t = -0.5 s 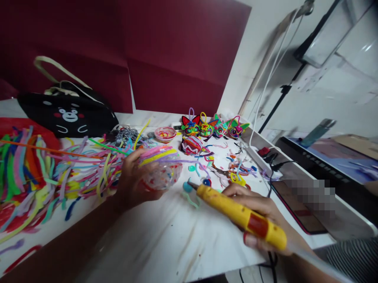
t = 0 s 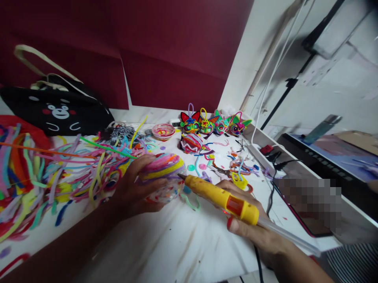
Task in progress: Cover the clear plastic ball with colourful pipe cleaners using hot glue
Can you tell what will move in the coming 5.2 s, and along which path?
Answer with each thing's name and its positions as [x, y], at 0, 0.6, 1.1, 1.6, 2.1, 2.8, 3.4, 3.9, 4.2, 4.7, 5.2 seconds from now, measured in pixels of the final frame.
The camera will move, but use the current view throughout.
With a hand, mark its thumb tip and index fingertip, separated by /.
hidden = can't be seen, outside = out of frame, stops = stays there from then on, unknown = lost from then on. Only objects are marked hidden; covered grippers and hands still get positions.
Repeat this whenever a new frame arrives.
yellow hot glue gun: [223, 200] [218, 201] [218, 202] [220, 200] [224, 197] [221, 199] [225, 192] [224, 194] [221, 198] [221, 199] [225, 192]
purple pipe cleaner: [169, 176] [171, 181] [172, 182] stops
left hand: [163, 199]/[166, 182] [164, 202]/[168, 187] [164, 197]/[169, 189] [164, 197]/[170, 188] [164, 198]/[168, 188] [164, 199]/[169, 189] [163, 200]/[167, 188] [164, 199]/[168, 187] [165, 201]/[172, 188] [165, 200]/[172, 188] [163, 197]/[168, 186]
right hand: [228, 232]/[214, 212] [223, 230]/[213, 213] [222, 230]/[217, 218] [222, 226]/[219, 217] [227, 221]/[221, 219] [224, 226]/[223, 221] [229, 215]/[225, 217] [228, 221]/[224, 222] [224, 224]/[224, 223] [224, 225]/[222, 221] [228, 217]/[222, 218]

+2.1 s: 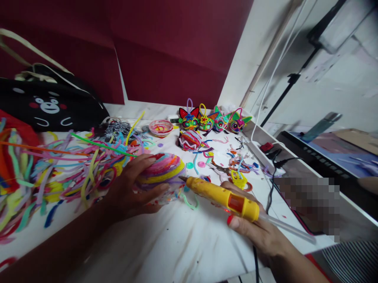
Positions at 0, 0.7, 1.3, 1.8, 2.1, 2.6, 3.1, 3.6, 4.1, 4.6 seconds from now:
yellow hot glue gun: [224, 198] [222, 201] [225, 193] [224, 196] [222, 200] [220, 201] [225, 193] [222, 199] [225, 195] [225, 189]
right hand: [228, 225]/[221, 220] [225, 230]/[222, 223] [230, 218]/[225, 218] [229, 224]/[224, 223] [225, 228]/[225, 224] [224, 228]/[221, 222] [229, 219]/[222, 219] [227, 227]/[219, 222] [229, 223]/[217, 217] [229, 213]/[220, 213]

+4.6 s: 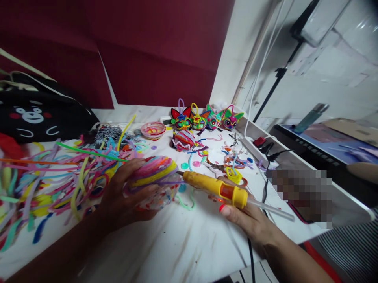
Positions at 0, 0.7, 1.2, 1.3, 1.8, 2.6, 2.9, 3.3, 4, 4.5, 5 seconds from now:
clear plastic ball partly covered with pipe cleaners: [154, 181] [141, 173] [146, 178] [146, 179] [146, 180] [150, 184] [151, 185] [152, 192] [157, 197] [155, 199] [154, 195]
yellow hot glue gun: [217, 187] [173, 235] stops
purple pipe cleaner: [164, 183] [150, 161] [157, 172] [156, 172] [158, 170] [164, 170] [166, 170] [169, 173] [175, 178] [174, 179] [174, 173]
left hand: [153, 201]/[156, 190] [149, 188]/[134, 169] [152, 192]/[143, 179] [152, 192]/[145, 179] [152, 195]/[146, 182] [151, 195]/[143, 182] [155, 198]/[144, 181] [152, 206]/[146, 181] [151, 215]/[141, 188] [155, 224]/[135, 194] [153, 220]/[136, 180]
right hand: [221, 212]/[214, 212] [176, 263]/[174, 225] [169, 183]/[169, 169] [169, 177]/[168, 172] [169, 165]/[172, 172] [162, 174]/[179, 167] [168, 174]/[180, 169] [177, 179]/[184, 173] [183, 185]/[188, 177] [181, 189]/[188, 175] [180, 179]/[176, 177]

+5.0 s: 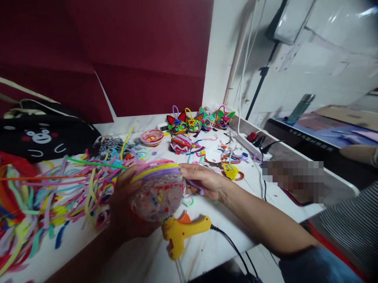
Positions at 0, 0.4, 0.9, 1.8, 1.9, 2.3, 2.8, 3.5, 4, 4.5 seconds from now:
clear plastic ball partly covered with pipe cleaners: [157, 191] [161, 185] [164, 181] [165, 182] [164, 183] [163, 185] [163, 186] [160, 185] [160, 186] [149, 178]
purple pipe cleaner: [172, 171] [175, 168] [175, 165] [175, 168] [173, 169] [168, 176] [167, 180] [167, 182] [168, 182] [163, 168]
left hand: [159, 212]/[141, 179] [162, 206]/[148, 172] [162, 200]/[148, 171] [165, 196]/[158, 171] [165, 197]/[157, 171] [164, 200]/[162, 175] [164, 203]/[167, 188] [162, 202]/[163, 190] [161, 201]/[161, 193] [157, 193]/[144, 180]
right hand: [178, 175]/[176, 175] [181, 169]/[179, 170] [176, 167]/[181, 166] [169, 170]/[180, 167] [168, 171]/[180, 166] [164, 179]/[177, 167] [163, 182]/[178, 169] [163, 194]/[173, 168] [164, 192]/[173, 169] [195, 164]/[194, 173]

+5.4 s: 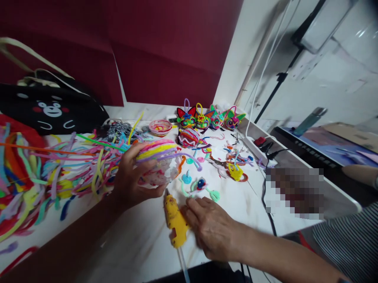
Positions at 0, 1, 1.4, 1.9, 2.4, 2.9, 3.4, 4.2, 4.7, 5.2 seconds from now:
clear plastic ball partly covered with pipe cleaners: [157, 164] [164, 166] [165, 167] stops
yellow hot glue gun: [177, 221] [209, 203] [207, 199] [206, 199] [205, 201] [201, 203] [207, 200] [202, 201] [205, 200] [199, 203]
purple pipe cleaner: [170, 155] [171, 168] [172, 168] [171, 169] [171, 172] stops
left hand: [162, 175]/[157, 163] [165, 183]/[167, 177] [165, 184]/[166, 178] [168, 184]/[164, 162] [166, 182]/[165, 161] [168, 184]/[166, 162] [166, 182]/[166, 161] [169, 184]/[166, 161] [168, 182]/[168, 162] [171, 186]/[167, 162]
right hand: [196, 237]/[181, 214] [208, 221]/[198, 199] [208, 219]/[197, 197] [206, 219]/[197, 196] [207, 221]/[197, 198] [204, 224]/[200, 210] [212, 223]/[201, 197] [206, 222]/[200, 207] [209, 220]/[201, 200] [202, 222]/[198, 211]

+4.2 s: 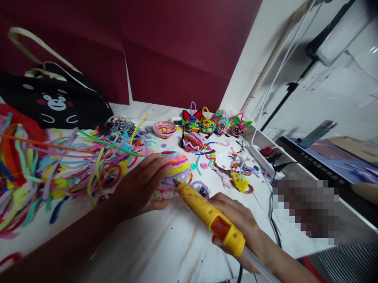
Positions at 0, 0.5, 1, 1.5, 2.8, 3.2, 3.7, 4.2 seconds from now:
yellow hot glue gun: [209, 218] [212, 216] [206, 220] [207, 220] [212, 214] [207, 218] [215, 209] [216, 206]
purple pipe cleaner: [175, 178] [175, 178] [175, 180] [176, 180] [173, 185] [172, 187] [174, 187] [175, 189]
right hand: [212, 243]/[205, 222] [215, 240]/[206, 214] [208, 243]/[203, 228] [209, 241]/[204, 227] [213, 236]/[209, 221] [209, 239]/[204, 222] [218, 234]/[208, 213] [219, 233]/[210, 212]

